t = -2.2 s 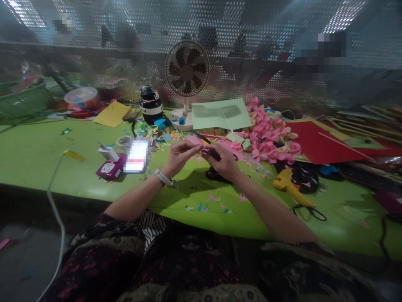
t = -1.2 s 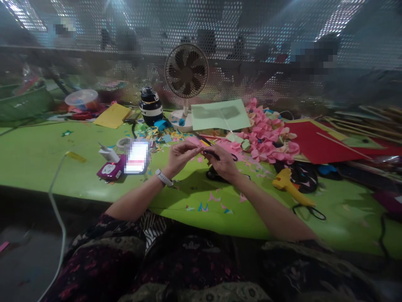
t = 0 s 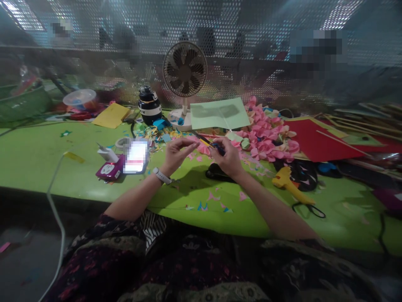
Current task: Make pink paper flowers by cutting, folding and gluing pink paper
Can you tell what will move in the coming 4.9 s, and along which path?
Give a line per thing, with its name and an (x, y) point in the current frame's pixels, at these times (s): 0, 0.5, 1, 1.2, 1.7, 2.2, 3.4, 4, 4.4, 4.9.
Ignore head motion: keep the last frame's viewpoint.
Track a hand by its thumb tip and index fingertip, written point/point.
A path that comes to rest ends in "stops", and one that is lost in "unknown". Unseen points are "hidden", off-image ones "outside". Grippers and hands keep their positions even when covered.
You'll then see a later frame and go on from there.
small pink paper flower piece: (200, 146) (201, 152) (202, 153) (202, 150) (198, 143) (190, 143) (192, 150) (201, 149) (193, 144) (190, 146)
thin blue pen: (217, 147) (211, 155) (211, 155) (211, 155) (211, 153) (200, 162) (243, 157) (242, 161) stops
left hand: (198, 145)/(195, 144) (204, 154)/(204, 153) (203, 156)/(202, 154) (201, 152)/(201, 154) (196, 144)/(196, 143) (188, 143)/(188, 145) (193, 156)/(192, 153) (199, 153)/(198, 152) (194, 144)/(191, 146) (193, 146)/(187, 146)
right hand: (208, 148)/(209, 145) (205, 157)/(199, 150) (206, 156)/(200, 151) (207, 155)/(201, 150) (207, 154)/(199, 151) (197, 164)/(193, 164) (240, 157)/(241, 158) (261, 156)/(264, 157) unknown

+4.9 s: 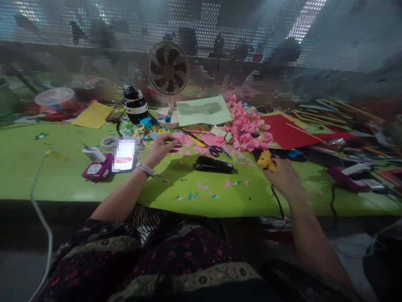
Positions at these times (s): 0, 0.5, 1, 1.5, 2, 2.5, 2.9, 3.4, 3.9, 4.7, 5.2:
yellow hot glue gun: (266, 162) (256, 142) (201, 149) (200, 151) (201, 153) (201, 154) (201, 154) (202, 155) (208, 148) (260, 167) (266, 166)
left hand: (181, 141)/(175, 142) (183, 144)/(177, 142) (185, 146)/(180, 145) (186, 145)/(182, 146) (186, 146)/(181, 147) (186, 146)/(181, 147) (187, 147)/(182, 148) (187, 147)/(182, 148) (185, 146)/(181, 147) stops
right hand: (265, 168)/(269, 161) (244, 150)/(248, 148) (197, 158)/(203, 159) (196, 159)/(202, 159) (196, 160)/(204, 162) (196, 161)/(204, 163) (197, 161)/(204, 164) (197, 162)/(204, 164) (202, 155)/(207, 155) (255, 174)/(261, 170) (262, 172)/(269, 168)

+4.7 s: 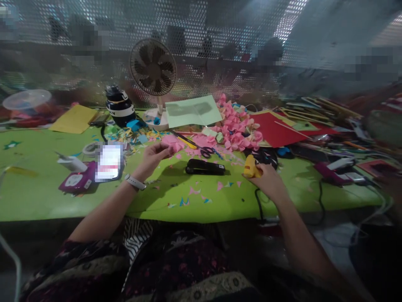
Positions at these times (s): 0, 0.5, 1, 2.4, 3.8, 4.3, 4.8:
right hand: (246, 174)/(253, 170) (254, 172)/(260, 167) (200, 158)/(199, 160) (175, 149)/(180, 152) (179, 153)/(179, 154) stops

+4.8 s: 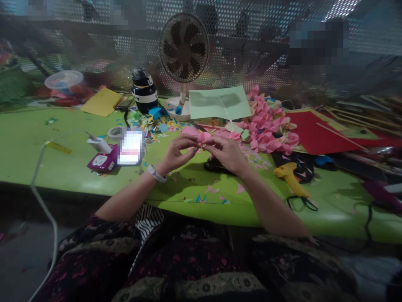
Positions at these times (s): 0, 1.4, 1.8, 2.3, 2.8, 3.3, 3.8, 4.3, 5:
left hand: (198, 148)/(199, 148) (199, 148)/(200, 147) (198, 147)/(200, 147) (198, 145)/(193, 140) (199, 148)/(196, 144) stops
right hand: (201, 146)/(201, 147) (200, 145)/(202, 147) (201, 145)/(203, 147) (205, 142)/(204, 144) (204, 141)/(204, 143) (205, 141)/(204, 142) (204, 141)/(204, 143) (203, 141)/(203, 143) (207, 143)/(206, 137)

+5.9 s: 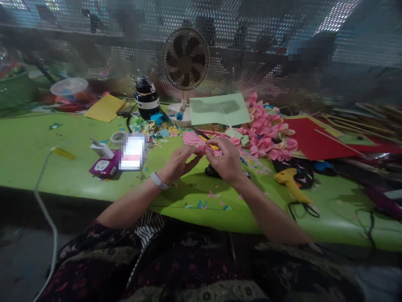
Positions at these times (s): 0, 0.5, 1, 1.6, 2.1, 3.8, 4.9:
small pink paper flower piece: (203, 148) (203, 148) (203, 148) (201, 142) (203, 135) hidden hidden
left hand: (200, 156)/(201, 154) (200, 157)/(202, 155) (200, 157)/(202, 156) (197, 149)/(194, 147) (195, 147)/(190, 137) (199, 151)/(191, 157) (185, 136)/(182, 146)
right hand: (206, 148)/(205, 145) (207, 149)/(204, 147) (206, 149)/(204, 146) (211, 146)/(210, 143) (211, 141)/(208, 140) unknown

